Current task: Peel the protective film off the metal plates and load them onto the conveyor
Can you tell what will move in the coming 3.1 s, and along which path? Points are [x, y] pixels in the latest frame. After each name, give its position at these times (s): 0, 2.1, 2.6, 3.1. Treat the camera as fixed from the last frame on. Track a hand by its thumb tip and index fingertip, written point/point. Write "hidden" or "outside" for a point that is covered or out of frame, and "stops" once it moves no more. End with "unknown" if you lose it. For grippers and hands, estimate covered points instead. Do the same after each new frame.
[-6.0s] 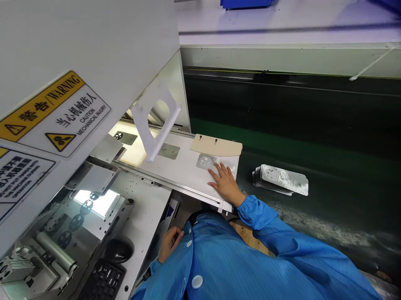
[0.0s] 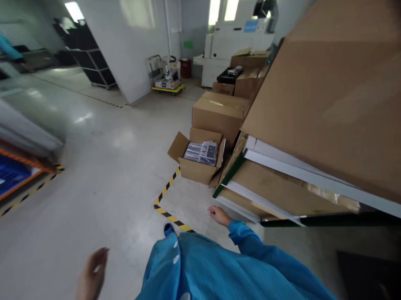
loose bundle of film-covered plates: [208, 152] [212, 146] [212, 154] [211, 162]
plastic-wrapped packs of plates: hidden [211, 153] [211, 153] [208, 162]
left hand: [108, 253]/[106, 250] [206, 152]/[211, 148] [209, 156]/[212, 156] [210, 161]/[212, 159]
right hand: [206, 215]/[207, 213] [208, 156]/[207, 161] [206, 164]/[206, 167] [206, 171]/[204, 170]

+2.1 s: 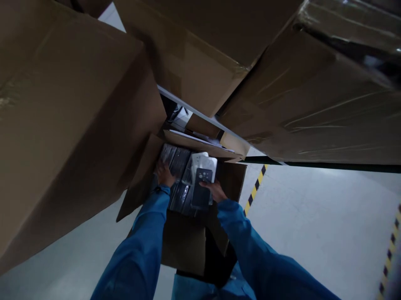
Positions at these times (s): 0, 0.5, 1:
loose bundle of film-covered plates: [203, 179] [220, 178] [223, 176]
plastic-wrapped packs of plates: [179, 163] [179, 163] [198, 170]
left hand: [177, 172]/[167, 160] [185, 168]/[183, 161] [195, 167]/[188, 162]
right hand: [200, 177]/[202, 176] [214, 181]/[214, 179] [216, 176]/[212, 178]

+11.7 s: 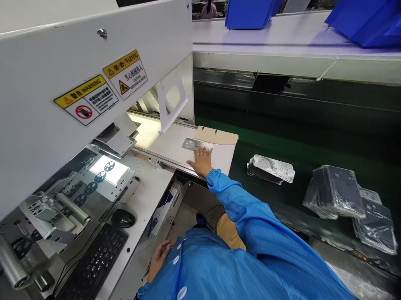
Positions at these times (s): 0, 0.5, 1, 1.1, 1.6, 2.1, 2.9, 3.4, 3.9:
loose bundle of film-covered plates: [375, 223] [375, 223] [375, 223] [375, 223] [375, 223] [375, 223] [388, 226] [356, 216] [342, 215]
plastic-wrapped packs of plates: [334, 192] [334, 192] [334, 192] [334, 192] [334, 192] [334, 192] [334, 192] [334, 192] [320, 195]

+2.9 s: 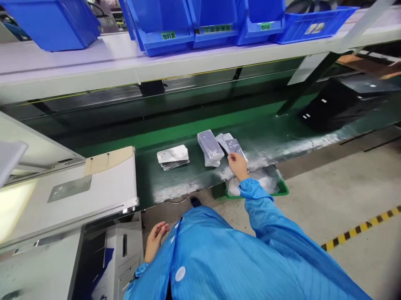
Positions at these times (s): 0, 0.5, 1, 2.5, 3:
loose bundle of film-covered plates: [233, 149] [229, 150] [226, 154] [212, 149] [175, 178]
plastic-wrapped packs of plates: [211, 148] [211, 148] [208, 150] [223, 149] [223, 149]
left hand: [165, 225]/[165, 222] [202, 152]/[200, 153] [210, 148]/[207, 149] [201, 144]/[201, 145] [170, 171]/[169, 172]
right hand: [227, 158]/[226, 155] [228, 150]/[235, 145] [228, 144]/[228, 146] [215, 146]/[212, 141] [177, 182]/[171, 172]

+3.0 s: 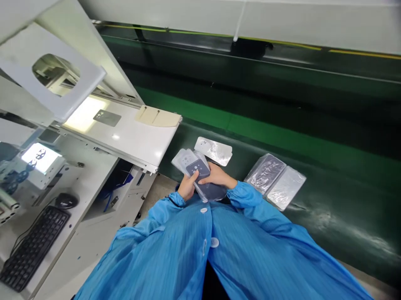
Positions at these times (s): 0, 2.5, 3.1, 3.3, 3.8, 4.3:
grey metal plate with camera holes: hidden [104, 122] [117, 124] stops
loose bundle of film-covered plates: [199, 174] hidden [178, 169] [180, 169] [184, 168] [183, 169]
left hand: [198, 170]/[198, 167] [138, 200]/[135, 201] [167, 185]/[168, 181] [172, 181]/[173, 177] [175, 178]/[174, 168] [172, 171]/[169, 165]
right hand: [198, 183]/[200, 167] [137, 144]/[141, 137] [186, 179]/[188, 164] [187, 179]/[188, 163] [191, 173]/[192, 162] [187, 176]/[186, 165]

